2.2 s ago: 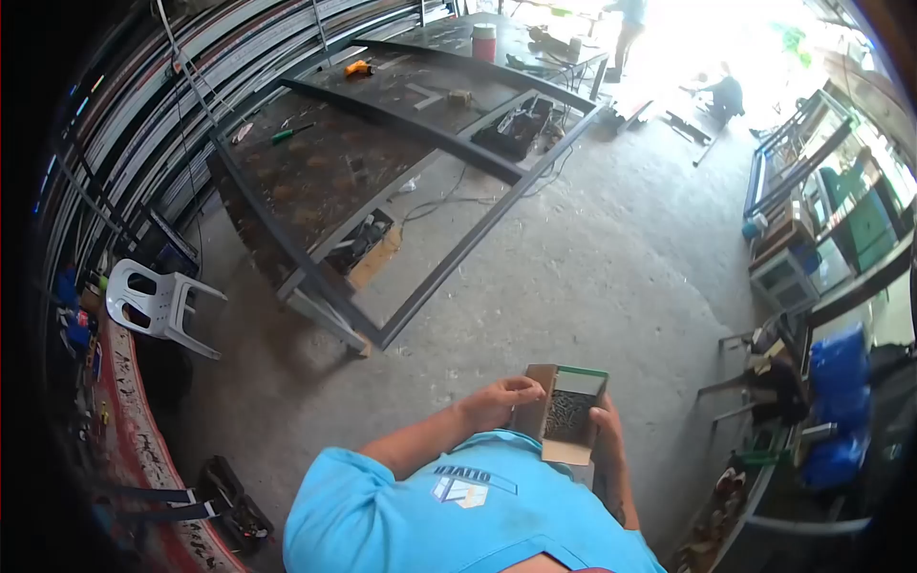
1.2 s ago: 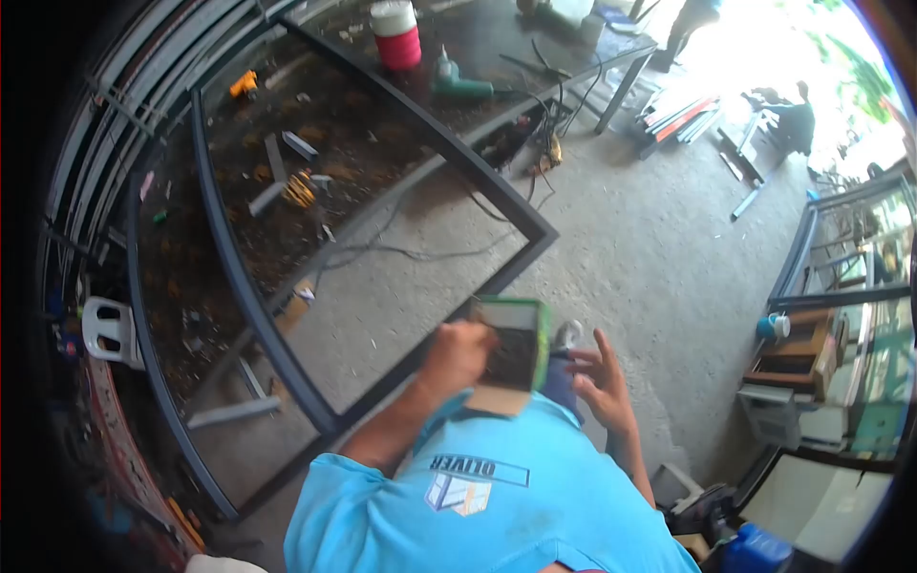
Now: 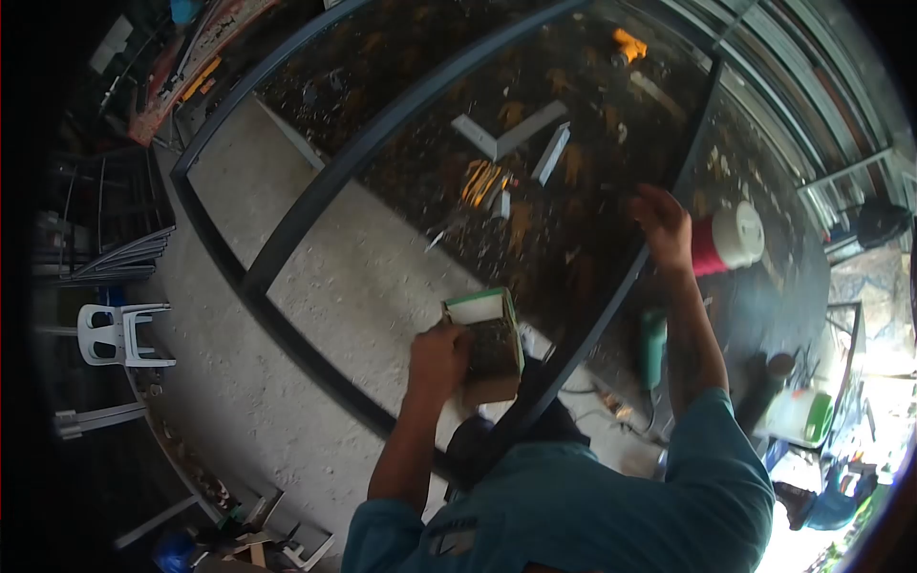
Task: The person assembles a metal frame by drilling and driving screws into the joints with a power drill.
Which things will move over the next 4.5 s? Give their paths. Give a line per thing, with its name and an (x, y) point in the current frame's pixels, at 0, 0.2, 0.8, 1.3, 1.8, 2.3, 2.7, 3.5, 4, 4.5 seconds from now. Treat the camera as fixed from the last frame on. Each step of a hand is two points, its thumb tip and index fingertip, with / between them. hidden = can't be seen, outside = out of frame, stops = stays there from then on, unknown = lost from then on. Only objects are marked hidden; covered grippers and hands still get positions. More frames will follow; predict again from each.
green cardboard screw box: (483, 344) (533, 289) (561, 224) stops
orange cordless drill: (629, 46) (629, 46) (629, 46) (623, 65) (743, 63) (456, 469) (274, 463) (189, 358) (173, 370) (168, 375)
silver screw: hidden hidden hidden hidden (437, 293) (271, 385) (201, 426) hidden hidden hidden
left hand: (467, 336)/(463, 335) (523, 271)/(516, 272) (510, 223)/(509, 216) (510, 219)/(510, 212) (446, 303)/(437, 308) (265, 500)/(269, 490) (193, 425)/(195, 416) (212, 317)/(213, 319) (189, 319)/(189, 325) (196, 313)/(197, 317)
right hand: (637, 205)/(640, 190) (625, 126)/(625, 121) (606, 60)/(618, 45) (610, 75)/(634, 62) (719, 114)/(713, 92) (349, 560)/(350, 525) (254, 486)/(245, 472) (196, 370)/(206, 353) (178, 377)/(186, 364) (159, 384)/(169, 376)

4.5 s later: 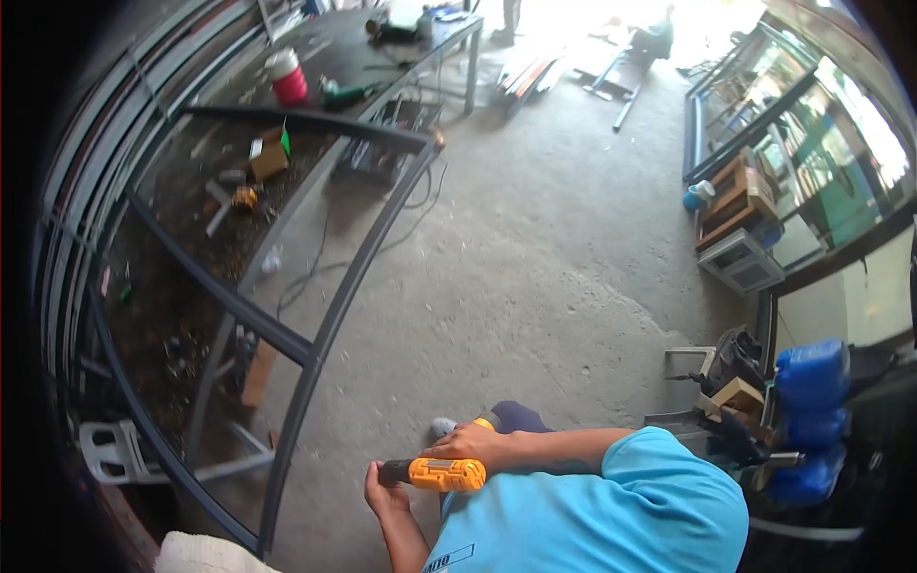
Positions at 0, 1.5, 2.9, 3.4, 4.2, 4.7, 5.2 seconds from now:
orange cordless drill: (438, 474) (439, 468) (431, 469) (429, 469) (419, 420) (394, 412) (396, 402)
silver screw: hidden hidden hidden hidden (349, 388) (335, 372) (339, 368)
left hand: (370, 465)/(375, 464) (352, 411)/(358, 412) (348, 419)/(349, 419) (349, 415)/(350, 415) (350, 392)/(354, 395) (337, 372)/(340, 373) (341, 373)/(346, 372)
right hand: (450, 479)/(426, 458) (445, 469)/(428, 439) (438, 469)/(421, 439) (437, 468)/(419, 439) (424, 432)/(416, 409) (391, 419)/(396, 413) (393, 413)/(394, 396)

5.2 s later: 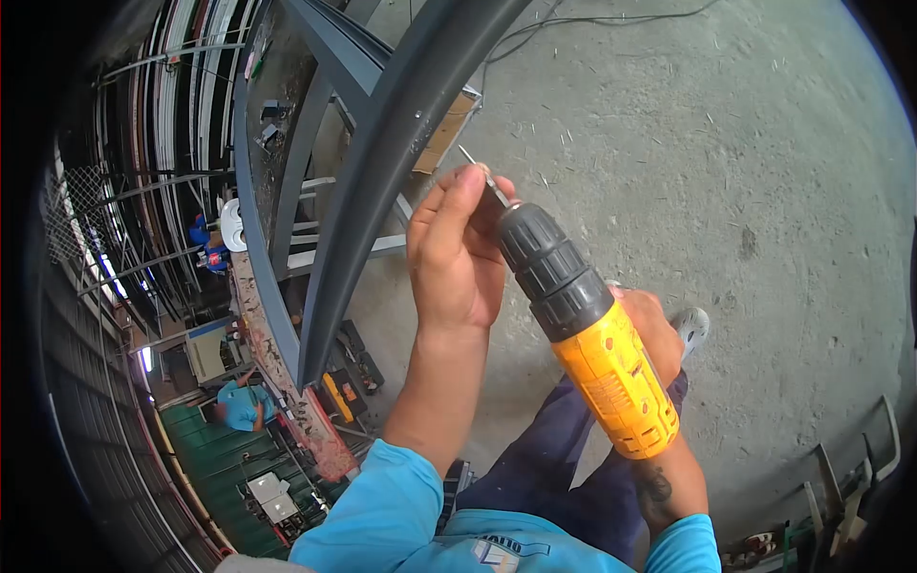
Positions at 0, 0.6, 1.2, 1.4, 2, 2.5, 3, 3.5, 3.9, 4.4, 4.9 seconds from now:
orange cordless drill: (598, 344) (572, 340) (573, 323) (571, 324) (566, 332) (558, 333) (555, 315) (553, 305) (555, 305) stops
silver screw: (468, 158) (441, 155) (436, 137) (437, 137) (440, 151) (432, 154) (437, 135) stops
left hand: (466, 176)/(483, 177) (436, 170)/(456, 171) (399, 188)/(421, 189) (285, 191)/(288, 177) (340, 107)/(389, 105) (352, 100)/(404, 114) (351, 99)/(404, 112) (351, 102)/(404, 121) (350, 100)/(402, 121) (354, 103)/(404, 135) (357, 102)/(407, 135)
right hand: (580, 330)/(607, 294) (566, 332)/(589, 283) (561, 318)/(584, 266) (563, 318)/(587, 268) (561, 323)/(585, 278) (555, 326)/(578, 281) (554, 313)/(578, 263) (550, 302)/(573, 252) (548, 309)/(575, 256) (548, 302)/(575, 254) (550, 297)/(577, 253)

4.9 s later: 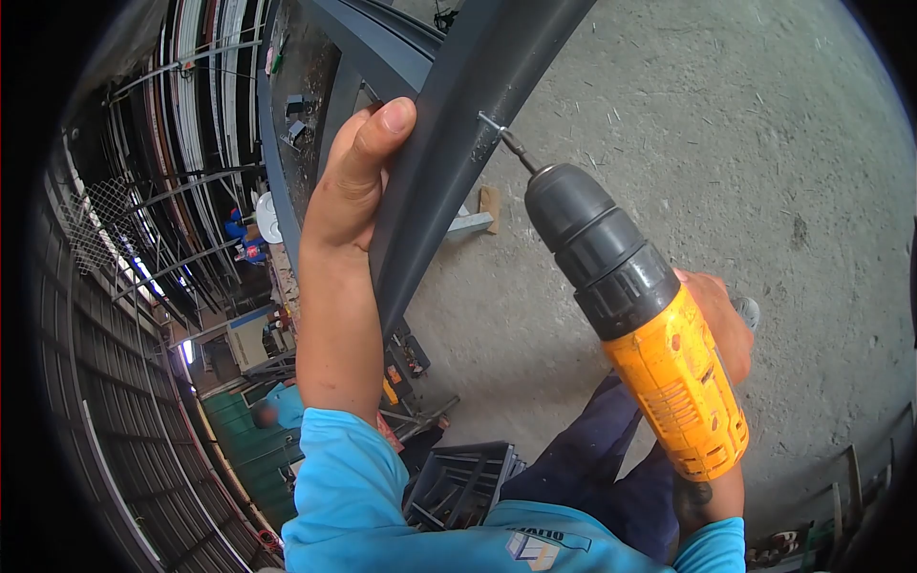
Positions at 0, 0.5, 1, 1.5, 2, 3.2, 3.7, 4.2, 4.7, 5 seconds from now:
orange cordless drill: (646, 329) (657, 325) (667, 323) (693, 321) (688, 319) (666, 315) (753, 381) (785, 452) (714, 355) (670, 347)
silver screw: (491, 123) (494, 121) (506, 124) (546, 127) (551, 127) hidden hidden hidden hidden hidden
left hand: (395, 94)/(459, 130) (404, 95)/(459, 119) (393, 98)/(441, 101) (380, 115)/(437, 102) (381, 116)/(425, 98) (362, 114)/(413, 105) (364, 98)/(411, 86) (369, 98)/(399, 68) (386, 147)/(400, 48) (485, 149)/(370, 52)
right hand: (633, 322)/(667, 276) (641, 315)/(672, 267) (644, 318)/(668, 275) (656, 315)/(689, 273) (651, 307)/(683, 262) (645, 292)/(672, 248) (716, 367)/(752, 343) (745, 449)/(786, 421) (638, 393)/(677, 344) (607, 359)/(652, 308)

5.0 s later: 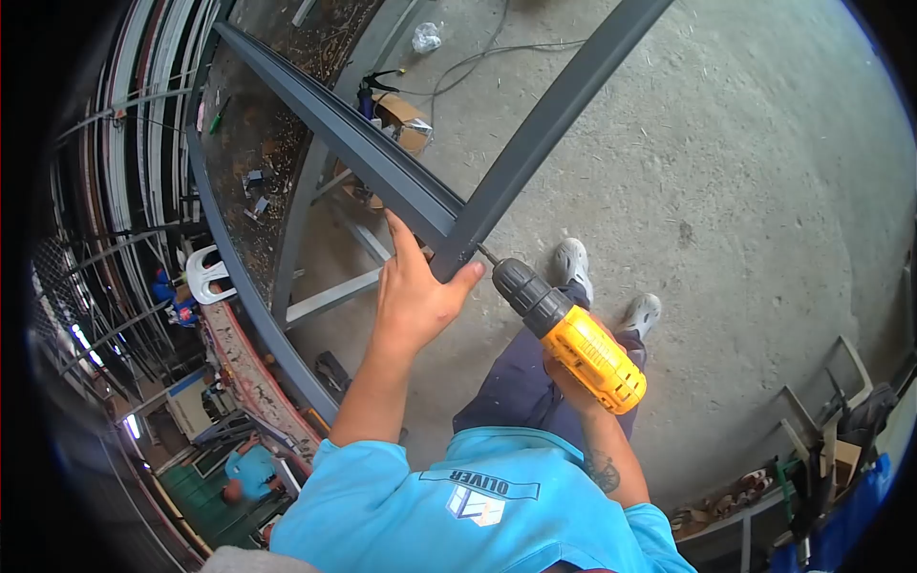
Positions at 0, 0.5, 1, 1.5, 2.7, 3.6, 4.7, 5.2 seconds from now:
orange cordless drill: (577, 340) (568, 329) (574, 323) (576, 322) (570, 331) (256, 77) (335, 15) (335, 15)
left hand: (479, 264)/(400, 196) (477, 253)/(415, 204) (469, 267)/(424, 199) (431, 238)/(428, 204) (425, 225)/(406, 190) (410, 238)/(394, 220) (468, 247)/(454, 260) (411, 254)/(458, 239)
right hand: (543, 353)/(563, 321) (533, 344)/(554, 311) (541, 355)/(549, 326) (539, 357)/(546, 326) (530, 366)/(540, 329) (260, 124)/(199, 61) (395, 228)/(428, 214) (379, 217)/(417, 222)

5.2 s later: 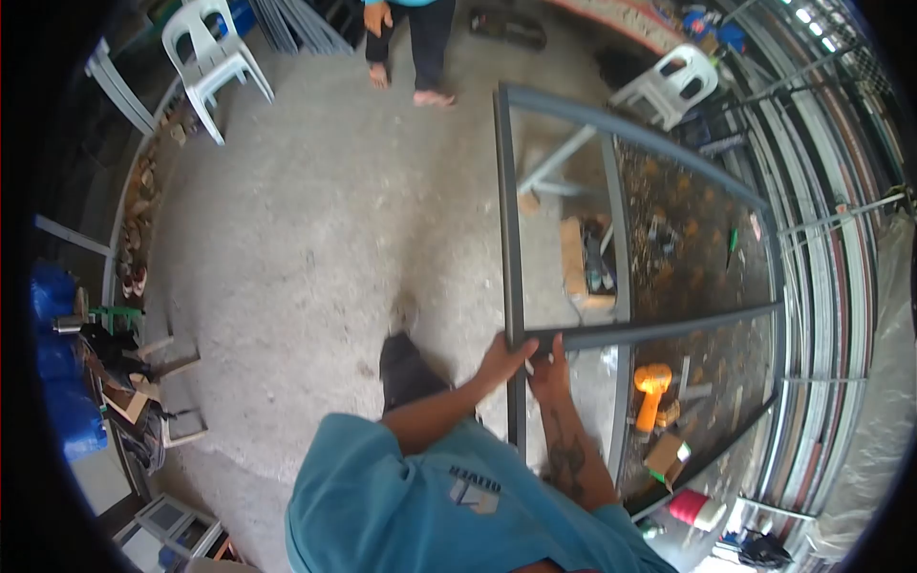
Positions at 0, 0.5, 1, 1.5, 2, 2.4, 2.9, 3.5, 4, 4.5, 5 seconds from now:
left hand: (534, 342)/(515, 339) (533, 356)/(520, 347) (530, 363)/(519, 352) (506, 365)/(507, 356) (509, 366)/(508, 358) (508, 365)/(509, 358) (509, 364)/(508, 352) stops

